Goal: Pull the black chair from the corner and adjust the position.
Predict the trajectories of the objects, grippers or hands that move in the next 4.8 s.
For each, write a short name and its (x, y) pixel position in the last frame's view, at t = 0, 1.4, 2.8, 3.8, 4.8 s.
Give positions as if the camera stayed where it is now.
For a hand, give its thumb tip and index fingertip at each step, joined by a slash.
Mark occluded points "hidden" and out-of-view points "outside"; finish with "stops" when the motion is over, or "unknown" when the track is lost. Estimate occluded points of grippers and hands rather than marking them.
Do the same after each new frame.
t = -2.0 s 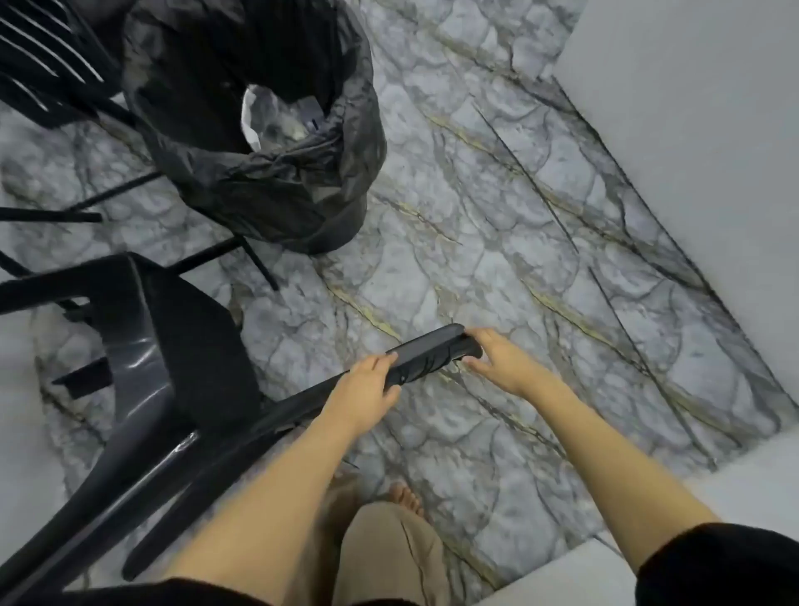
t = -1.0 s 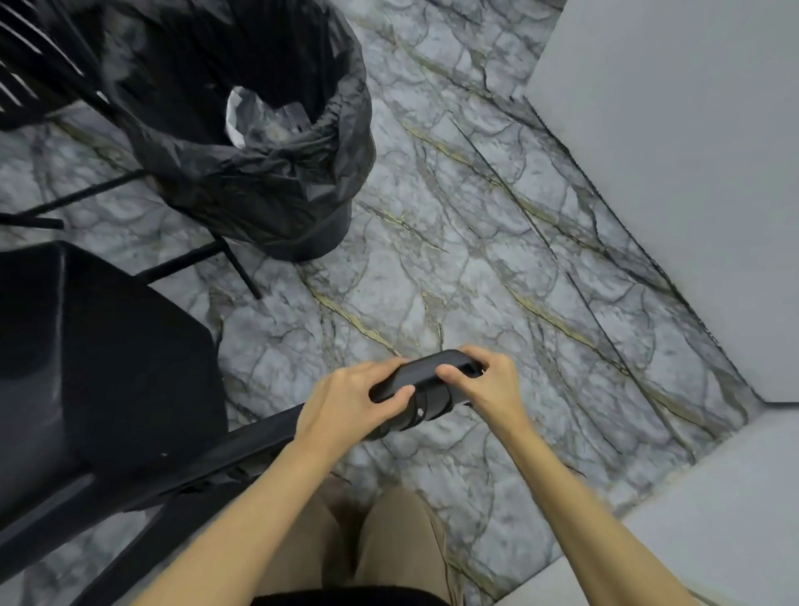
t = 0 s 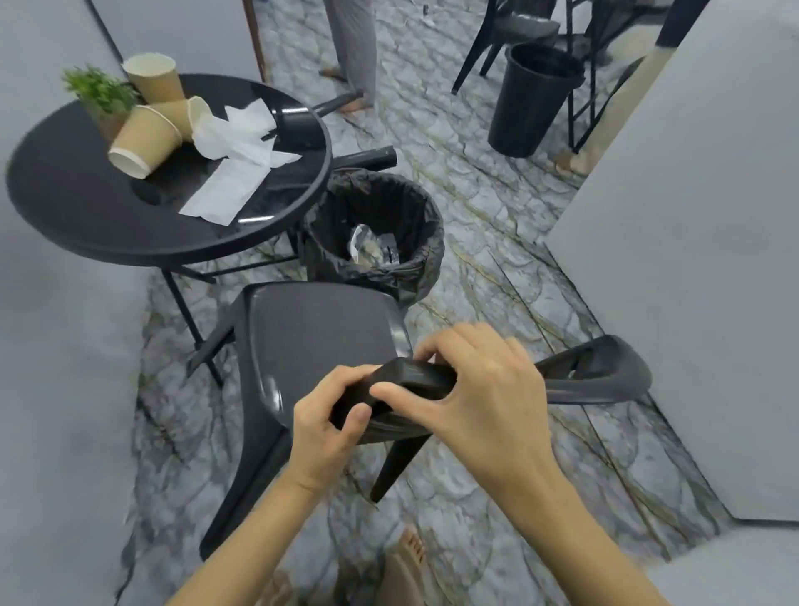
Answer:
black plastic chair: (327, 362) (152, 495) (187, 395) (186, 468) (282, 326)
left hand: (371, 386)/(384, 365) outside outside outside (446, 315)/(441, 291)
right hand: (376, 375)/(424, 371) (142, 597)/(174, 524) (295, 281)/(311, 277) (308, 442)/(307, 414) (485, 302)/(487, 292)

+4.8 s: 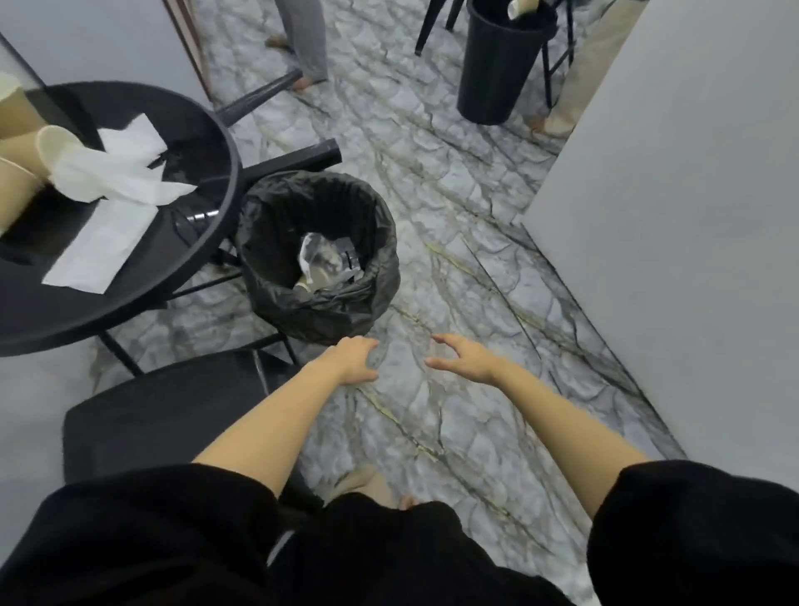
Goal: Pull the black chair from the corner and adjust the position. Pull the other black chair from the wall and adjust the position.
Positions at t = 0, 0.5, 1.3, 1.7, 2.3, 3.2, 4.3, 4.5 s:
black plastic chair: (268, 162) (268, 162) (268, 162) (268, 162) (268, 162) (268, 162) (122, 43) (116, 52)
left hand: (378, 373)/(376, 338) (430, 212)/(420, 196) (417, 62)/(400, 59) (376, 16)/(360, 18) outside outside (49, 37)/(57, 58) (45, 53)/(53, 74)
right hand: (421, 357)/(430, 334) (452, 203)/(455, 193) (438, 53)/(430, 55) (392, 7)/(383, 9) outside outside (16, 37)/(11, 59) (13, 58)/(12, 80)

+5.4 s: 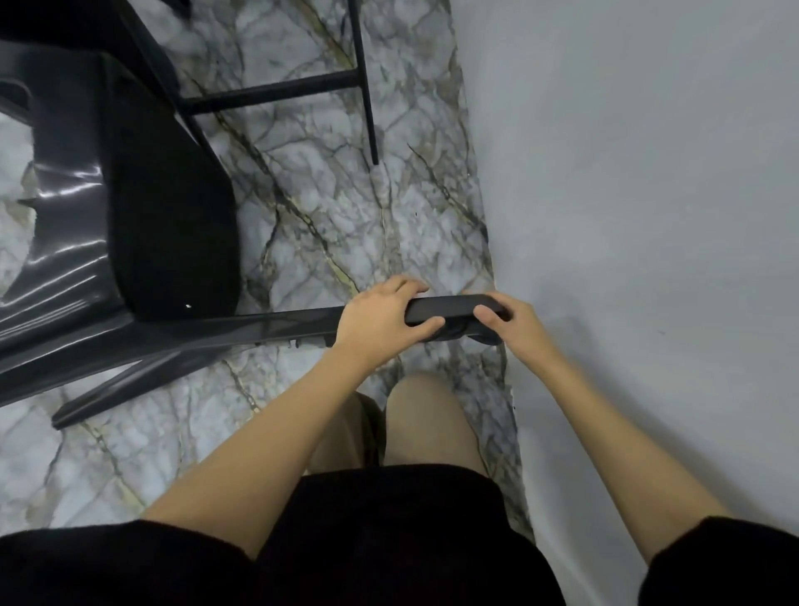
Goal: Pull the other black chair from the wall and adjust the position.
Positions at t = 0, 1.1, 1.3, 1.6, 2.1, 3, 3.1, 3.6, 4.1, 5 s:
black plastic chair: (169, 306) (126, 316) (126, 305) (146, 248) (128, 280) (83, 328) (89, 329) (78, 299) (200, 224) (276, 262)

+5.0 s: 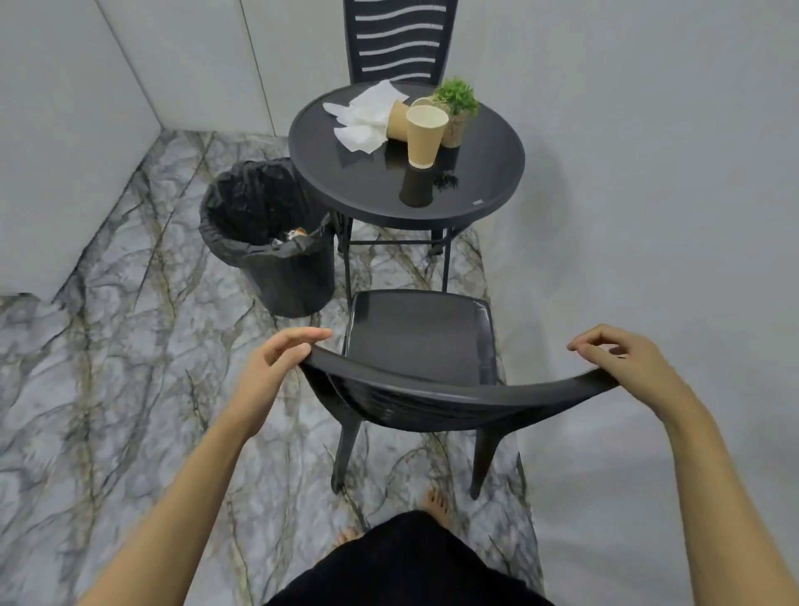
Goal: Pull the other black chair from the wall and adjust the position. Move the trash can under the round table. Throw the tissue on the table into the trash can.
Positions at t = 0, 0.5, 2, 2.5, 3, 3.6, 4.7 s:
black plastic chair: (418, 381) (378, 323) stops
trash can with black liner: (268, 235) (268, 235) (272, 217) stops
white tissues: (365, 117) (365, 117) (365, 117) (365, 117) (365, 117) (373, 121) (376, 135)
left hand: (313, 344)/(330, 337) (196, 309)/(193, 279) (167, 88)/(182, 80) (231, 68)/(252, 65) (302, 72)/(322, 76) (355, 104)/(370, 111) (356, 110)/(364, 114)
right hand: (576, 346)/(570, 355) (283, 290)/(288, 258) (208, 105)/(235, 101) (248, 82)/(276, 84) (296, 79)/(319, 84) (337, 108)/(348, 112) (347, 113)/(353, 116)

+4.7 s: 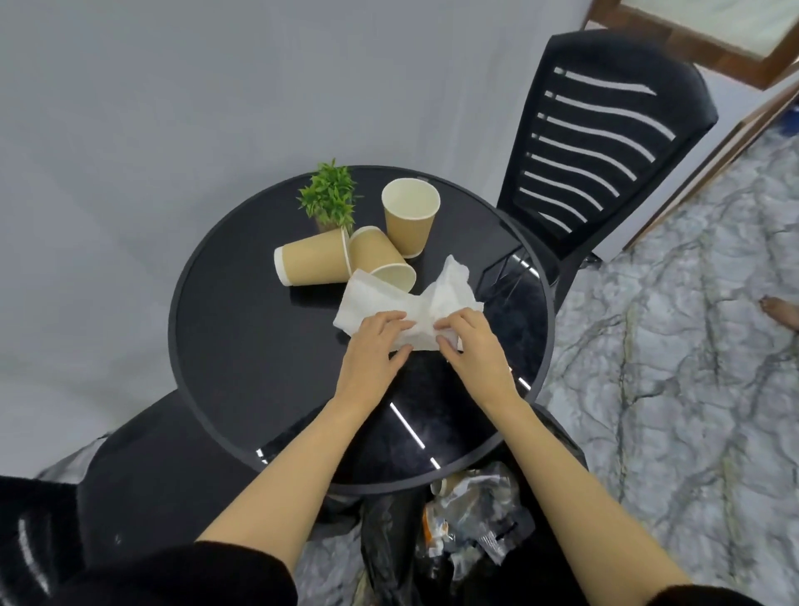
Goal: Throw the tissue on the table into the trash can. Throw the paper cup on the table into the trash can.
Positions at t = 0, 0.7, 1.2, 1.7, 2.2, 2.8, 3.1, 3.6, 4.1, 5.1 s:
white tissues: (412, 310) (428, 344) (512, 457) (488, 505) (465, 512) (473, 539) stops
brown paper cup: (381, 260) (381, 260) (381, 260) (381, 260) (381, 260) (381, 260) (381, 260) (381, 260) (385, 268) (575, 462)
brown paper cup: (409, 216) (409, 216) (409, 216) (409, 216) (409, 216) (409, 216) (409, 216) (409, 216) (420, 225) (632, 445)
left hand: (409, 344)/(414, 320) (421, 371)/(425, 362) (532, 525)/(529, 504) (505, 548)/(504, 527) (481, 551)/(478, 521) (511, 545)/(519, 512) (454, 452)/(457, 416) (374, 287)/(375, 259) (371, 273)/(381, 258) (619, 481)/(630, 466)
right hand: (441, 334)/(439, 324) (448, 374)/(442, 373) (556, 518)/(556, 520) (526, 546)/(523, 544) (501, 553)/(499, 520) (533, 523)/(531, 484) (495, 439)/(493, 401) (419, 247)/(417, 219) (426, 237)/(423, 234) (694, 507)/(686, 497)

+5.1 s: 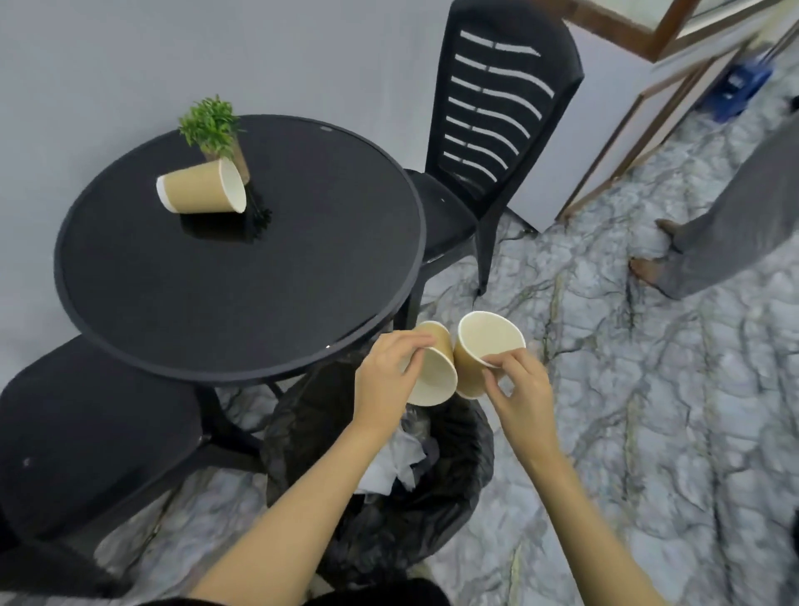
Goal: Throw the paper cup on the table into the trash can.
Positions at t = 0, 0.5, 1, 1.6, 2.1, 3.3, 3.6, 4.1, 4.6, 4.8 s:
brown paper cup: (431, 365) (377, 438) (352, 438) stops
brown paper cup: (484, 352) (423, 416) (390, 433) stops
brown paper cup: (201, 187) (201, 187) (201, 187) (201, 187) (201, 187) (326, 253) (376, 324) (366, 405) (341, 385) (341, 385)
left hand: (421, 349)/(434, 338) (362, 424)/(371, 415) (363, 437)/(364, 410) (243, 313)/(240, 287) (226, 283)/(223, 265) (222, 279)/(223, 260) (222, 281)/(224, 263) (222, 280)/(223, 263) (222, 278)/(228, 258) (223, 281)/(223, 264)
right hand: (486, 372)/(484, 367) (428, 432)/(426, 428) (402, 417)/(401, 394) (302, 290)/(300, 266) (231, 213)/(236, 193) (363, 255)/(353, 249) (420, 336)/(411, 333) (392, 412)/(388, 414) (381, 442)/(381, 429) (385, 402)/(382, 386)

